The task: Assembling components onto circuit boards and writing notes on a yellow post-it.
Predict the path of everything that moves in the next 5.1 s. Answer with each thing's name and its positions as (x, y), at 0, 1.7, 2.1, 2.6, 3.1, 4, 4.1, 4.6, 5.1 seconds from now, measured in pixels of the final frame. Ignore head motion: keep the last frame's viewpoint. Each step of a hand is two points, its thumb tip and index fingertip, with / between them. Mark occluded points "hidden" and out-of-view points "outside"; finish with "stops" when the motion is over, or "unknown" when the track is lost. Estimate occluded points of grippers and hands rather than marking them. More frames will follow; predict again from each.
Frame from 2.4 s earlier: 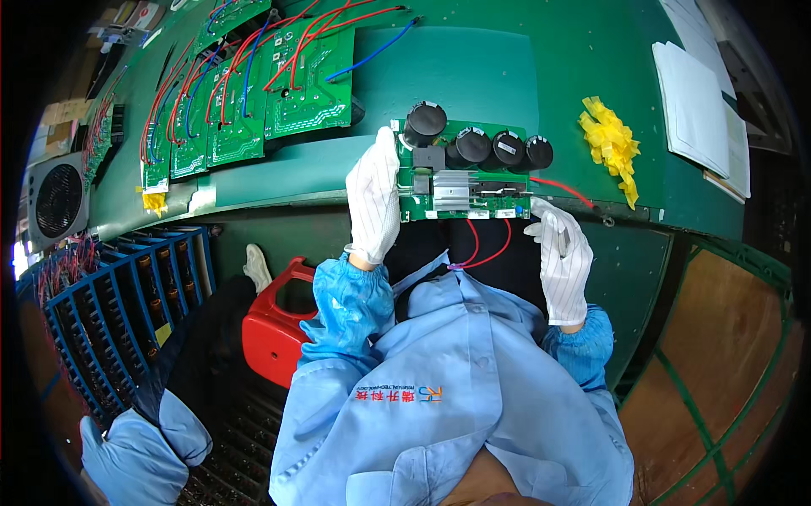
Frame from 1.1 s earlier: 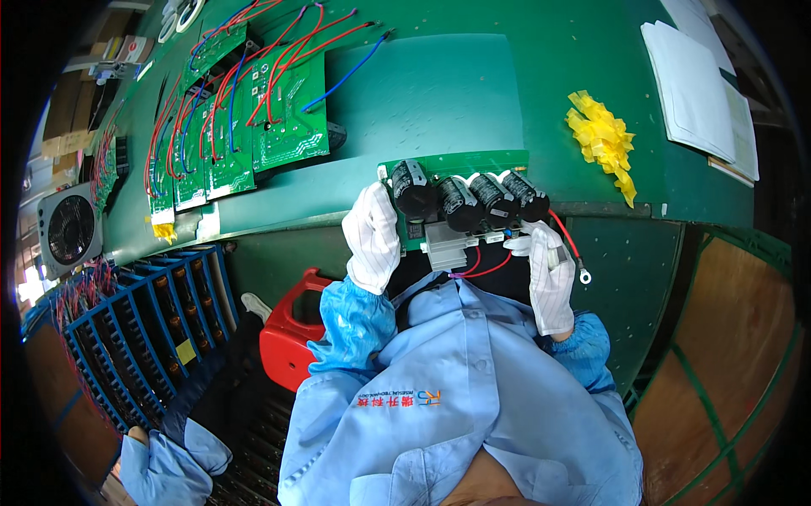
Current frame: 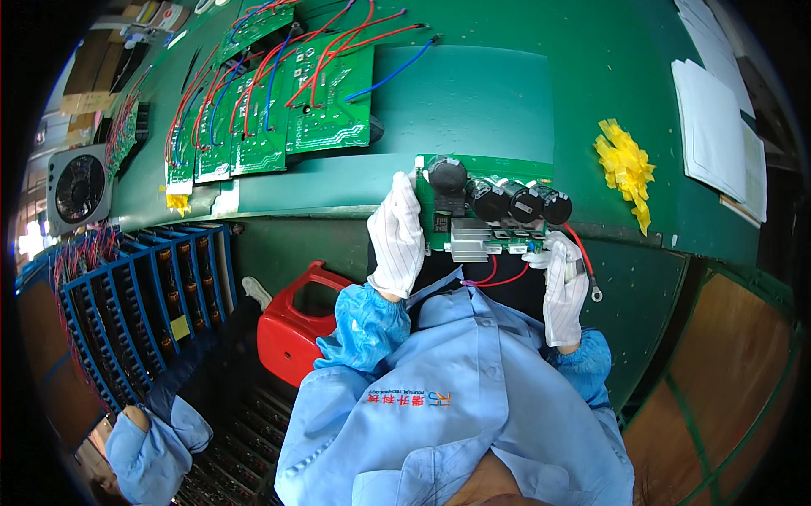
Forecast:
green circuit board with capacitors and wires: (485, 205) (518, 118) (514, 117) (520, 115) (525, 115) (524, 120) stops
small white-handled brush: (577, 267) (627, 110) (628, 113) (640, 115) (612, 98) (538, 65) (538, 64) (536, 65) (531, 66)
left hand: (408, 196)/(405, 171) (446, 53)/(459, 78) (425, 58)/(449, 84) (434, 66)/(451, 72) (464, 89)/(462, 55) (469, 102)/(471, 57) (469, 101)/(471, 57) (470, 88)/(466, 55) (470, 95)/(468, 57)
right hand: (540, 266)/(548, 237) (601, 98)/(589, 115) (603, 99)/(595, 124) (621, 104)/(599, 110) (733, 135)/(746, 121) (569, 58)/(528, 46) (569, 57)/(528, 47) (558, 54)/(529, 48) (557, 55)/(528, 50)

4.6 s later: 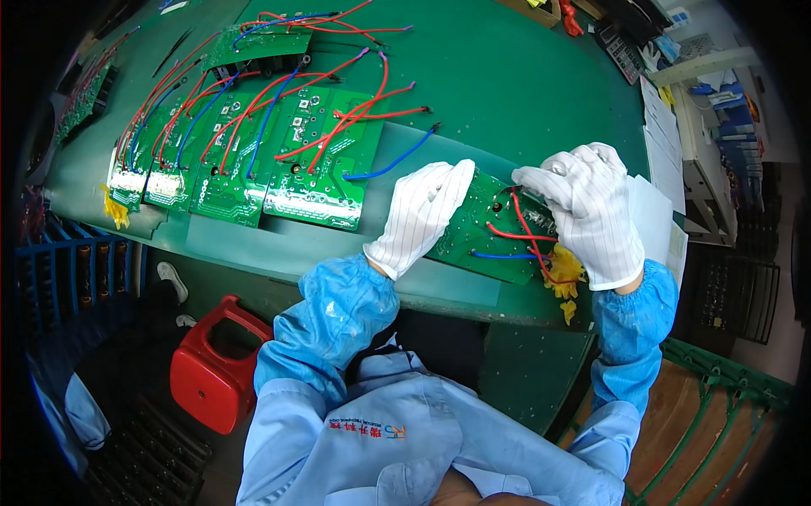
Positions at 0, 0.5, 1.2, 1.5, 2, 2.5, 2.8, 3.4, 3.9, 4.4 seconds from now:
small white-handled brush: (530, 194) (525, 193) (514, 175) (512, 173) hidden hidden hidden hidden hidden (598, 232)
left hand: (456, 188)/(468, 161) (453, 193)/(468, 161) (460, 190)/(469, 163) (458, 189)/(468, 163) (446, 189)/(460, 161) (443, 189)/(460, 159) (445, 187)/(459, 158) (449, 181)/(447, 165) (440, 186)/(450, 156) (432, 174)/(439, 150)
right hand: (550, 188)/(531, 179) (549, 188)/(530, 180) (542, 178)/(518, 161) (538, 176)/(513, 155) (532, 181)/(513, 150) (528, 183)/(511, 153) (523, 186)/(508, 158) (555, 199)/(545, 180) (553, 195)/(544, 177) (597, 234)/(600, 217)

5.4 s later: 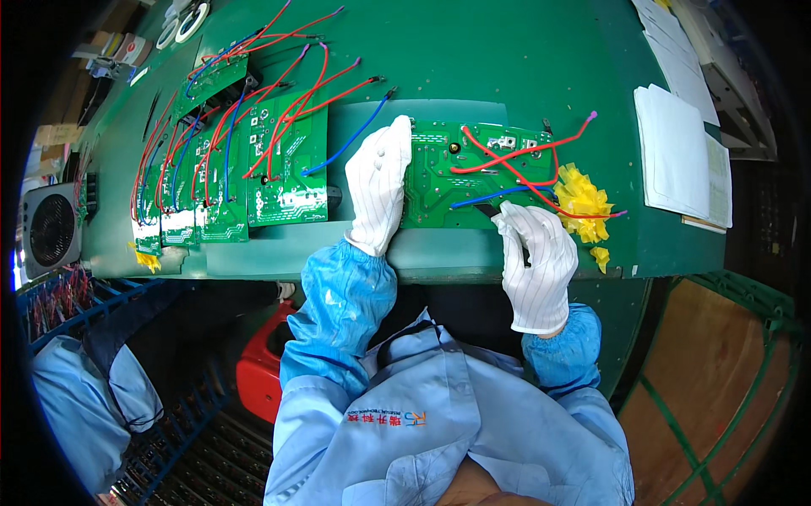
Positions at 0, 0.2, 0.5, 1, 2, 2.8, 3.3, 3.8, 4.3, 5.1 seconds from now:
green circuit board with capacitors and wires: (476, 176) (476, 177) (475, 175) (476, 176) (472, 179) (479, 180) (476, 193) (123, 175) (125, 219) (111, 238)
small white-handled brush: (502, 224) (501, 225) (507, 223) (493, 238) (524, 225) (508, 275) (499, 298) (455, 297) (467, 266) (636, 194)
clump of yellow tape scraps: (582, 202) (582, 202) (582, 202) (582, 202) (582, 202) (582, 202) (582, 202) (582, 202) (582, 202) (564, 195)
left hand: (404, 148)/(403, 114) (403, 148)/(406, 117) (404, 141)/(406, 119) (401, 144)/(404, 117) (391, 136)/(391, 127) (405, 136)/(413, 132) (393, 174)/(402, 172) (117, 222)/(114, 209) (137, 250)/(137, 252) (408, 283)/(401, 203)
right hand: (504, 228)/(508, 206) (501, 232)/(504, 215) (508, 228)/(510, 208) (496, 241)/(497, 214) (509, 227)/(526, 202) (496, 252)/(494, 239) (493, 290)/(485, 269) (455, 287)/(440, 267) (477, 253)/(473, 233) (551, 196)/(572, 159)

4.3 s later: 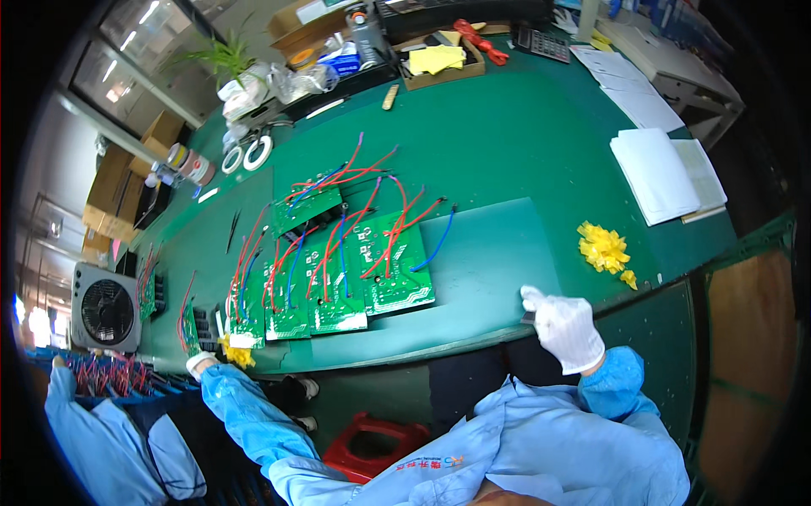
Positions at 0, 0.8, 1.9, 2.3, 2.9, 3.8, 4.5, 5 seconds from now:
small white-handled brush: (532, 319) (633, 221) (633, 221) (633, 221) (621, 216) (579, 193) (663, 228) (621, 205)
clump of yellow tape scraps: (603, 248) (581, 246) (583, 244) (592, 242) (600, 247) stops
left hand: (207, 358)/(206, 360) (493, 342)/(477, 282) (466, 198)/(426, 189) (480, 174)/(469, 159) (536, 159)/(523, 143) (567, 221)/(552, 184) (567, 221)/(558, 190) (582, 251)/(577, 216)
right hand: (536, 307)/(530, 293) (575, 251)/(579, 218) (580, 253)/(588, 233) (585, 250)/(598, 215) (633, 230)/(637, 211) (589, 213)/(581, 202) (660, 240)/(649, 236) (636, 214)/(636, 197)

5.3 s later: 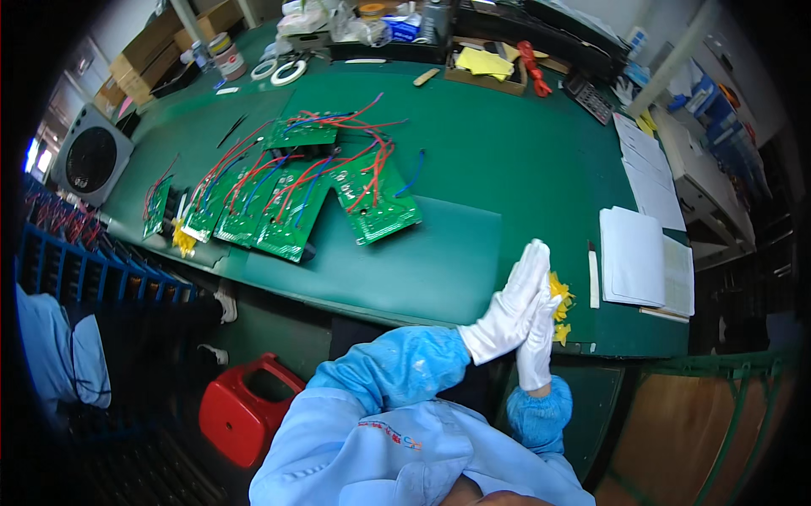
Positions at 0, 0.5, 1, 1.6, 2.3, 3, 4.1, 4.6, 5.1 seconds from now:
green circuit board with capacitors and wires: (375, 199) (375, 199) (391, 207) (398, 244) (208, 106) hidden (181, 161) stops
green circuit board with capacitors and wires: (302, 133) (302, 133) (302, 133) (302, 133) (302, 133) (302, 133) (235, 128) (243, 130) (243, 130)
left hand: (541, 292)/(535, 247) (386, 299)/(389, 271) (351, 286)/(344, 256) (436, 262)/(421, 262) (200, 92)/(195, 96) (207, 131)/(198, 120) (293, 113)/(278, 96) (322, 165)/(297, 170) (454, 207)/(453, 197)
right hand: (557, 294)/(552, 265) (420, 223)/(447, 182) (403, 188)/(414, 163) (506, 277)/(505, 259) (452, 311)/(453, 288) (452, 315)/(453, 292) (451, 315)/(453, 291) (448, 313)/(451, 287) (441, 311)/(445, 290)

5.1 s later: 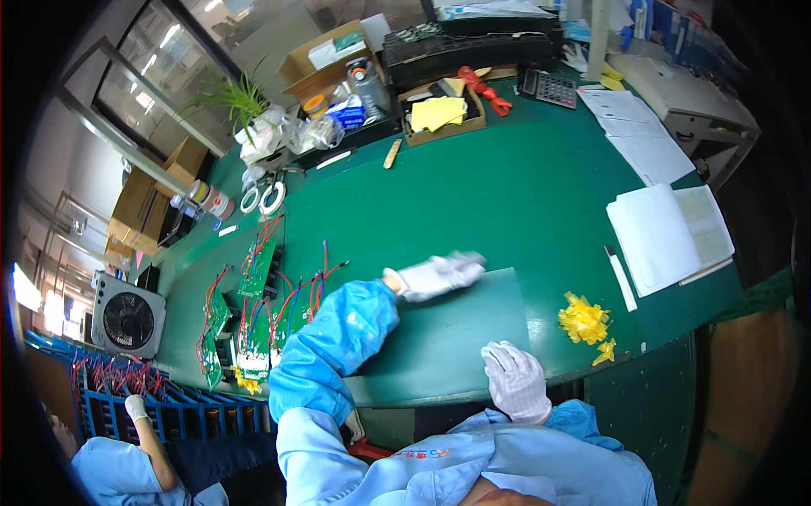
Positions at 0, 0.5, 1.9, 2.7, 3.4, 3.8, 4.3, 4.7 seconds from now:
green circuit board with capacitors and wires: (299, 316) (299, 316) (299, 316) (299, 316) (322, 319) (345, 313) (345, 312) (336, 309)
yellow post-it note: hidden hidden (448, 267) (468, 284) (448, 286) stops
left hand: (468, 278)/(466, 263) (498, 273)/(503, 257) (405, 247)/(439, 236) (446, 270)/(425, 246) (327, 349)/(322, 334) (330, 340)/(336, 331) (326, 341)/(334, 331) (316, 342)/(321, 329)
right hand: (490, 373)/(486, 355) (540, 260)/(535, 242) (458, 283)/(447, 265) (432, 124)/(444, 99) (436, 117)/(450, 97) (438, 117)/(450, 98) stops

